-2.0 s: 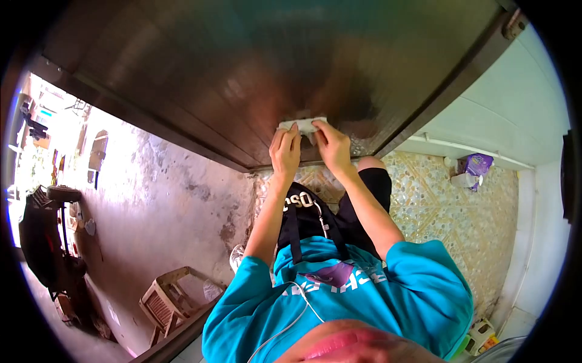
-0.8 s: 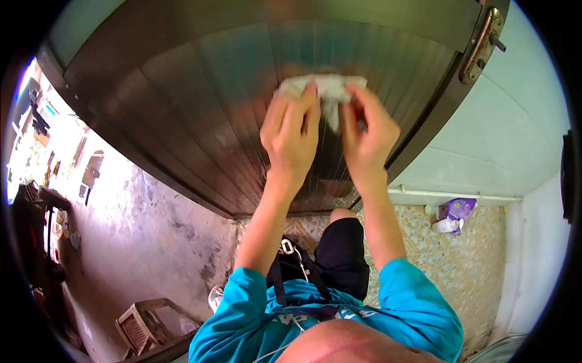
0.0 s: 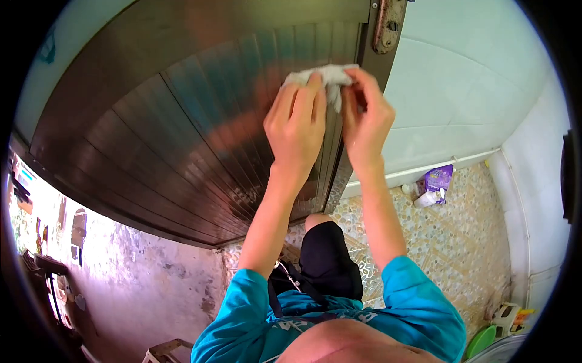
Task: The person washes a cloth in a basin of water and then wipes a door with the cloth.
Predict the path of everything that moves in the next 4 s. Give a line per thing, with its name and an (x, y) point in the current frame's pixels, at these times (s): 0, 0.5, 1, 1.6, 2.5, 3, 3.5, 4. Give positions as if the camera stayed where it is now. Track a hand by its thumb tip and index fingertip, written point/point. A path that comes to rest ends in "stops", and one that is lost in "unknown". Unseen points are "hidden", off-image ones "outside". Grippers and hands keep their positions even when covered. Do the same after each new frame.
small white cloth: (328, 77) (317, 144) (349, 18) outside (329, 3) outside (231, 1) (155, 41)
left hand: (315, 92)/(316, 82) (310, 153)/(309, 151) (333, 33)/(339, 24) outside (313, 7)/outside (182, 14)/(178, 1) (206, 20)/(206, 6) (153, 60)/(147, 48)
right hand: (348, 93)/(346, 78) (332, 150)/(333, 139) (361, 57)/(380, 31) outside (357, 17)/outside (232, 2)/outside (257, 15)/outside (186, 52)/(176, 32)

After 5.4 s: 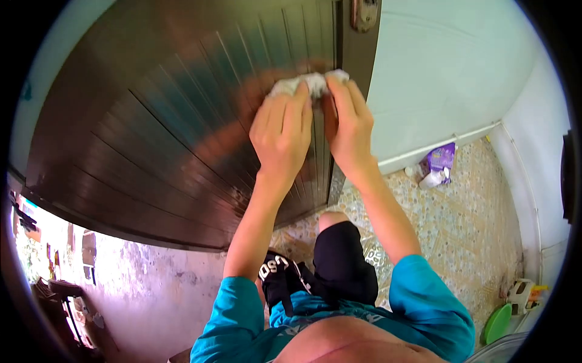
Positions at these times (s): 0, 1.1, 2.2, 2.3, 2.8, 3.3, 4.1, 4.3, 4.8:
small white cloth: (314, 83) (330, 156) (292, 194) (295, 201) (313, 206) (290, 222) (318, 210) (303, 216) (246, 241)
left hand: (304, 103)/(305, 89) (321, 165)/(323, 161) (286, 202)/(286, 201) (290, 210)/(291, 205) (309, 221)/(311, 207) (285, 235)/(287, 229) (312, 225)/(312, 219) (294, 229)/(297, 222) (240, 252)/(241, 241)
right hand: (334, 102)/(329, 81) (342, 162)/(340, 153) (303, 194)/(303, 190) (305, 200)/(305, 197) (323, 203)/(319, 199) (295, 220)/(298, 215) (321, 207)/(326, 203) (306, 215)/(310, 211) (246, 244)/(251, 237)

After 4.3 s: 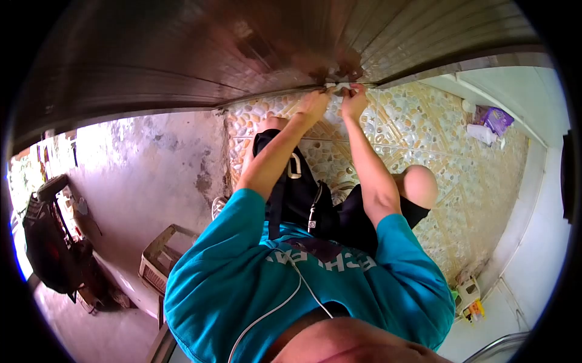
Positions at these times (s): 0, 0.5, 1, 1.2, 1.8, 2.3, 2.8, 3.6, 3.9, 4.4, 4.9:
small white cloth: (340, 88) (251, 101) (227, 106) (215, 105) (183, 111) (109, 122) (100, 124) (176, 116) (229, 114) (443, 197) hidden
left hand: (323, 100)/(329, 92) (240, 115)/(245, 100) (221, 107)/(222, 107) (207, 108)/(210, 111) (170, 115)/(173, 115) (103, 128)/(107, 130) (96, 127)/(98, 130) (170, 119)/(175, 123) (218, 113)/(220, 122) (420, 200)/(426, 186) unknown
right hand: (344, 88)/(352, 85) (251, 104)/(260, 95) (225, 107)/(237, 97) (214, 109)/(224, 97) (186, 113)/(197, 104) (115, 124)/(120, 115) (107, 126)/(107, 120) (184, 117)/(185, 113) (238, 121)/(253, 105) (433, 227)/(450, 225) unknown

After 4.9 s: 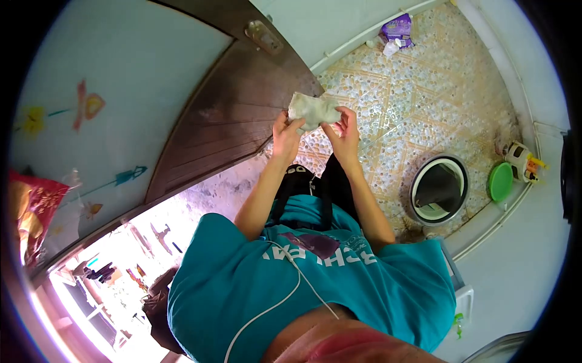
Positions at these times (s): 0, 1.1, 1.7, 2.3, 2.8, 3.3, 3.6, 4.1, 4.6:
small white cloth: (313, 111) (275, 53) (311, 85) (362, 170) (349, 270) (340, 298) outside outside (344, 312)
brown door with frosted glass panel: (173, 109) (181, 129) (225, 100) (249, 161) (269, 283) stops
left hand: (302, 119)/(300, 109) (281, 60)/(276, 58) (311, 90)/(302, 92) (361, 179)/(350, 176) (342, 274)/(336, 278) (335, 298)/(326, 306) outside outside (342, 310)/(337, 316)
right hand: (322, 124)/(334, 108) (283, 39)/(259, 12) (308, 69)/(280, 39) (365, 160)/(334, 137) (360, 261)/(342, 265) (348, 292)/(337, 301) (328, 360)/outside outside (353, 307)/(345, 315)

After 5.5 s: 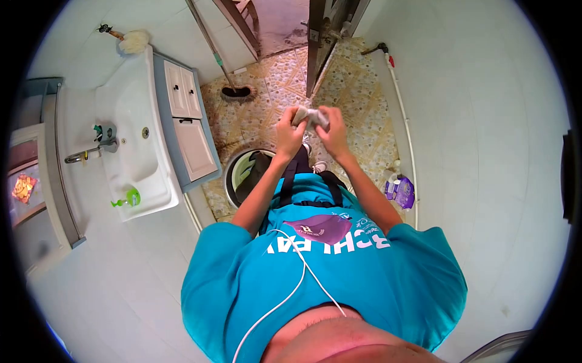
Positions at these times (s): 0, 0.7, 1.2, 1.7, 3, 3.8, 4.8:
small white cloth: (311, 117) (310, 47) (274, 18) outside outside outside outside
brown door with frosted glass panel: (323, 36) outside outside outside stops
left hand: (305, 117)/(301, 110) (303, 52)/(298, 46) (269, 19)/(264, 18) outside outside outside outside
right hand: (316, 126)/(320, 107) (318, 53)/(329, 27) (284, 20)/(283, 4) outside outside outside outside

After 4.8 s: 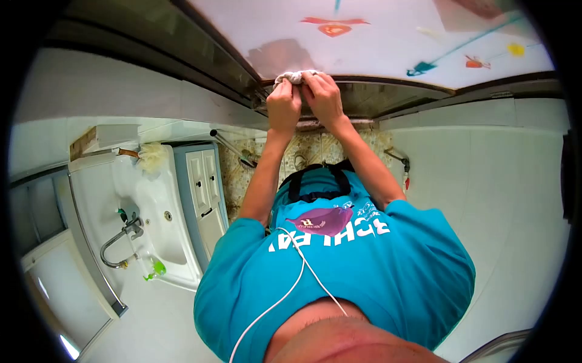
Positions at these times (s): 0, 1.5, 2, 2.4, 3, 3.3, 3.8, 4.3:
small white cloth: (296, 78) (285, 81) (394, 81) (442, 90) (440, 88) (412, 79) (304, 73) (358, 71)
left hand: (296, 84)/(292, 82) (289, 85)/(284, 87) (394, 88)/(389, 90) (442, 97)/(437, 98) (438, 96)/(434, 91) (410, 86)/(407, 77) (303, 76)/(294, 71) (350, 75)/(348, 68)
right hand: (305, 86)/(305, 74) (295, 91)/(292, 75) (400, 90)/(404, 79) (447, 98)/(451, 91) (441, 93)/(447, 86) (414, 86)/(420, 77) (314, 78)/(316, 69) (367, 77)/(369, 65)

